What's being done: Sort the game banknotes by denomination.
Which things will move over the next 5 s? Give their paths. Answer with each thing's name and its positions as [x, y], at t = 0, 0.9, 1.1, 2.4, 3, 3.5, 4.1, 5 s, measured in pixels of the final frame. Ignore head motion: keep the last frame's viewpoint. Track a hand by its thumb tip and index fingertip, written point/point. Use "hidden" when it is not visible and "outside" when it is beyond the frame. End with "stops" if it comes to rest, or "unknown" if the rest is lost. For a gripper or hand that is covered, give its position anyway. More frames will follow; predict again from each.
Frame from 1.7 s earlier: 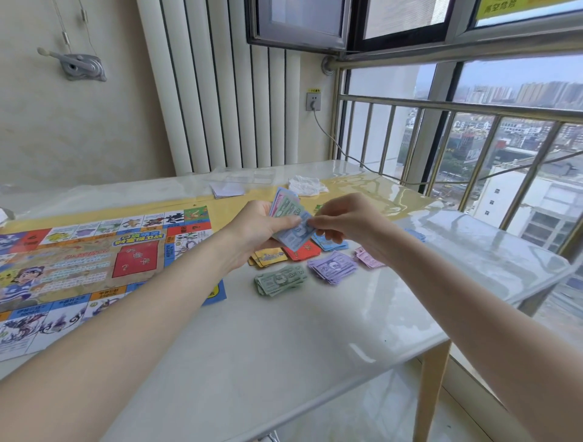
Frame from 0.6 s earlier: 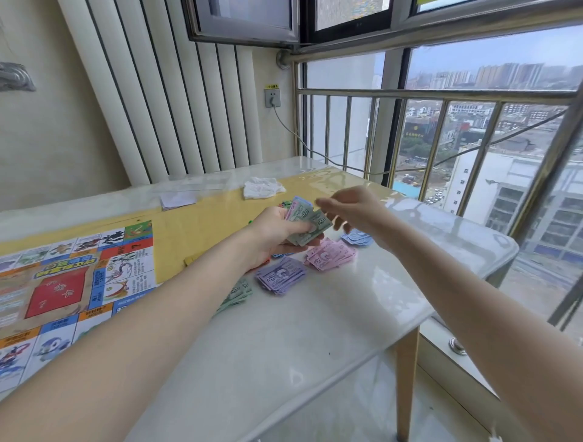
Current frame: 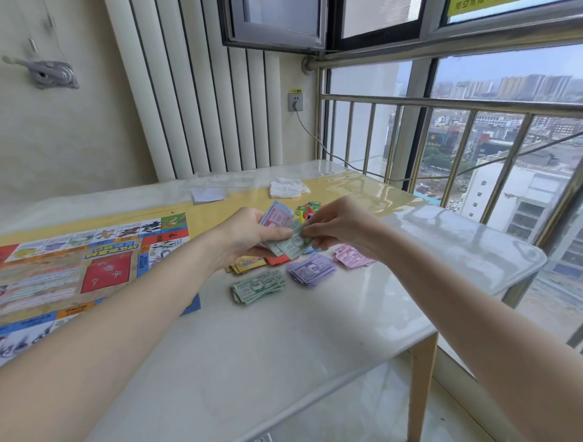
bunch of mixed game banknotes: [278, 221] [247, 224] [273, 216] [307, 217] [330, 224] [319, 233] [261, 274] hidden
green banknote: [293, 241] [259, 284] [259, 284] [259, 284] [259, 284] [259, 284] hidden hidden
pink banknote: hidden [252, 235] [277, 234] [360, 253] [360, 253] [360, 253] hidden hidden
blue banknote: hidden hidden hidden [338, 211] [361, 199] [384, 236] stops
left hand: [293, 234]/[292, 232] [265, 228]/[265, 226] [296, 220]/[292, 222] [310, 221]/[316, 211] [330, 227]/[336, 220] [320, 234]/[324, 227] [260, 285]/[251, 269] [246, 295]/[243, 283]
right hand: [303, 235]/[303, 232] [264, 243]/[272, 247] [297, 221]/[302, 229] [349, 205]/[345, 199] [369, 190]/[370, 186] [387, 218]/[390, 213] [265, 268]/[262, 258] [270, 289]/[253, 270]

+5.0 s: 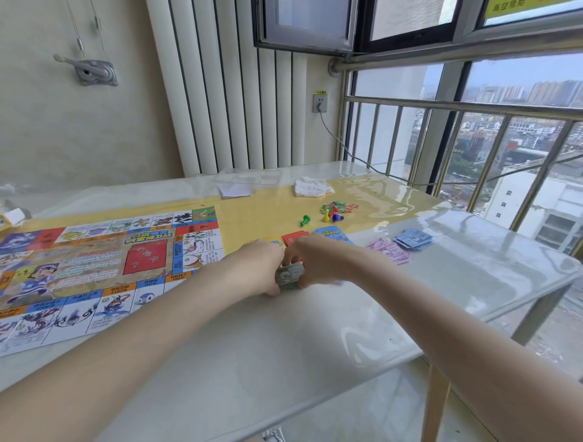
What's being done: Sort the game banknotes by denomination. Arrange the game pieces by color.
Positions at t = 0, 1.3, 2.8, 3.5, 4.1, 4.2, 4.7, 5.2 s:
blue pawn: [337, 218] [337, 218] [337, 218] [337, 218] [337, 218] [332, 217] [298, 218] [298, 220]
red pawn: [334, 211] [334, 211] [334, 211] [334, 211] [334, 211] [326, 212] [294, 214] hidden
left hand: [275, 286]/[272, 274] [382, 261]/[375, 249] [351, 246]/[335, 245] [316, 229]/[310, 226] [300, 210]/[315, 202] [308, 217]/[321, 202] [300, 217]/[292, 204] [304, 196]/[305, 190]
right hand: [298, 281]/[281, 263] [397, 261]/[370, 238] [387, 240]/[364, 221] [344, 229]/[330, 218] [338, 217]/[330, 204] [330, 218]/[323, 210] [325, 190]/[326, 184] [328, 208]/[322, 205]

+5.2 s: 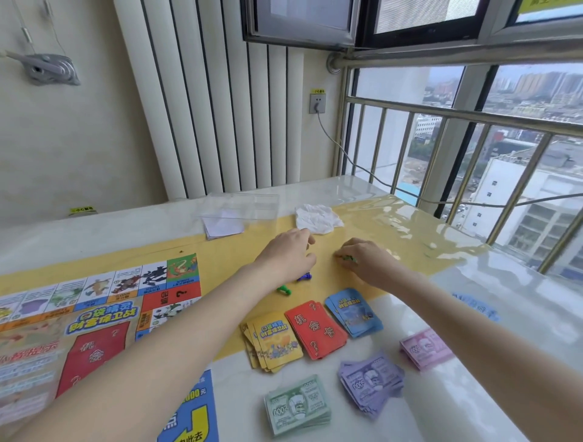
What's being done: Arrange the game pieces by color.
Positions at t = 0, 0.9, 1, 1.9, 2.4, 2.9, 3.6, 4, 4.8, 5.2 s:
handful of star tokens: [346, 258] hidden hidden [341, 268] [336, 263] [300, 264] [280, 260] [290, 267] [292, 261] [284, 264]
purple star token: hidden hidden hidden hidden [344, 253] [321, 237] [318, 256] hidden hidden hidden
purple star token: hidden hidden hidden hidden hidden hidden hidden [294, 253] [302, 239] [317, 257]
left hand: [313, 248]/[313, 236] [320, 236]/[342, 253] [317, 238]/[345, 252] [337, 260]/[362, 260] [336, 246]/[348, 254] [299, 248]/[314, 256] [280, 246]/[295, 254] [292, 260]/[303, 261] [292, 257]/[303, 253] [286, 260]/[300, 255]
right hand: [341, 256]/[332, 249] [329, 249]/[324, 237] [318, 258]/[309, 249] [348, 246]/[330, 251] [351, 258]/[344, 254] [324, 240]/[322, 245] [316, 229]/[324, 238] [294, 254]/[298, 256] [305, 233]/[305, 235] [315, 234]/[319, 240]

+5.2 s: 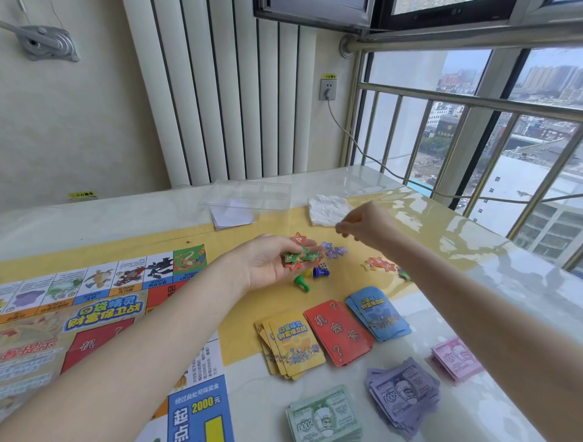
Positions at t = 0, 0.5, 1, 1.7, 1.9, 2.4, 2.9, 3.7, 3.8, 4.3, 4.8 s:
handful of star tokens: [301, 258] [304, 253] [295, 243] [314, 250] [315, 251] [308, 255] [306, 255] [310, 254] [311, 254] [320, 245] [322, 251]
left hand: [303, 255]/[318, 250] [311, 245]/[322, 240] [304, 235]/[310, 231] [326, 231]/[334, 236] [324, 242]/[334, 239] [321, 246]/[324, 244] [319, 246]/[322, 244] [325, 244]/[328, 245] [326, 245]/[329, 244] [328, 231]/[337, 239] [329, 235]/[340, 242]
right hand: [334, 227]/[337, 233] [318, 250]/[322, 246] [344, 235]/[339, 234] [325, 243]/[328, 236] [329, 239]/[325, 231] [332, 229]/[328, 221] [334, 227]/[332, 232] [329, 236]/[328, 234] [332, 237]/[330, 235] [369, 239]/[367, 237] [373, 255]/[365, 252]

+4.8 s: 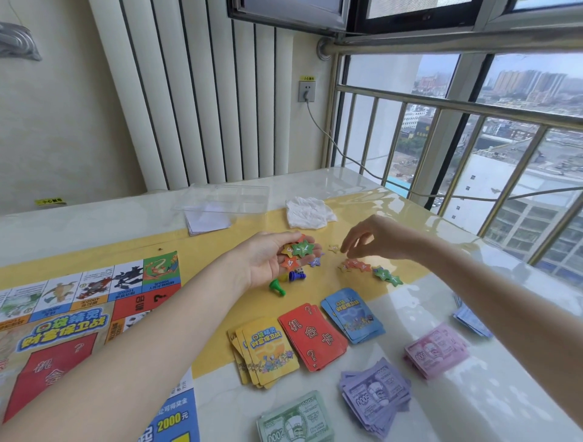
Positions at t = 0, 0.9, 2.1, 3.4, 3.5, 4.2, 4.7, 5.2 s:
handful of star tokens: [297, 254] [304, 257] [316, 254] [319, 244] [319, 243] [342, 255] [341, 247] [343, 250]
red star tokens: [357, 265] [366, 243] [368, 247] [380, 250] stops
green star token: [302, 249] [311, 252] [323, 248] [351, 217] [360, 219] [365, 237] [397, 259] [397, 259]
left hand: [304, 239]/[315, 245] [314, 241]/[325, 250] [321, 241]/[334, 245] [334, 233]/[339, 229] [336, 233]/[339, 231] [361, 247]/[360, 249] [352, 242]/[351, 243] [352, 246]/[351, 247]
right hand: [349, 256]/[341, 254] [364, 246]/[352, 242] [376, 241]/[371, 235] [353, 216]/[350, 215] [364, 218]/[360, 218] [366, 236]/[363, 235] [393, 250]/[394, 248] [388, 269]/[386, 265]

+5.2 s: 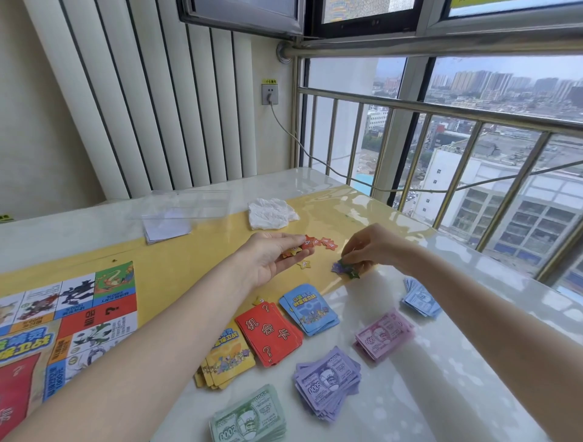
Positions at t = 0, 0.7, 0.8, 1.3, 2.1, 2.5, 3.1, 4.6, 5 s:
handful of star tokens: [299, 247] [298, 249] [298, 249] [297, 248] [269, 229] [274, 237] [284, 239] [267, 243] [262, 245]
green star token: [346, 266] [361, 250] [360, 252] hidden hidden hidden hidden hidden hidden
green star token: [353, 273] [353, 273] [353, 273] [364, 259] hidden hidden hidden hidden hidden
purple star token: [337, 268] [337, 268] [337, 268] [337, 268] [325, 261] [327, 264] [334, 263] hidden hidden
left hand: [307, 243]/[307, 244] [305, 243]/[306, 244] [305, 242]/[307, 244] [306, 242]/[307, 244] [274, 225]/[276, 226] [279, 233]/[282, 234] [289, 235]/[291, 234] [264, 246]/[281, 238] [269, 239]/[270, 232]
right hand: [344, 262]/[343, 259] [358, 245]/[359, 244] [357, 243]/[362, 239] [364, 261]/[358, 254] [323, 265]/[316, 259] [329, 268]/[323, 264] [337, 265]/[334, 255] [282, 235]/[281, 229] [276, 238]/[273, 232]

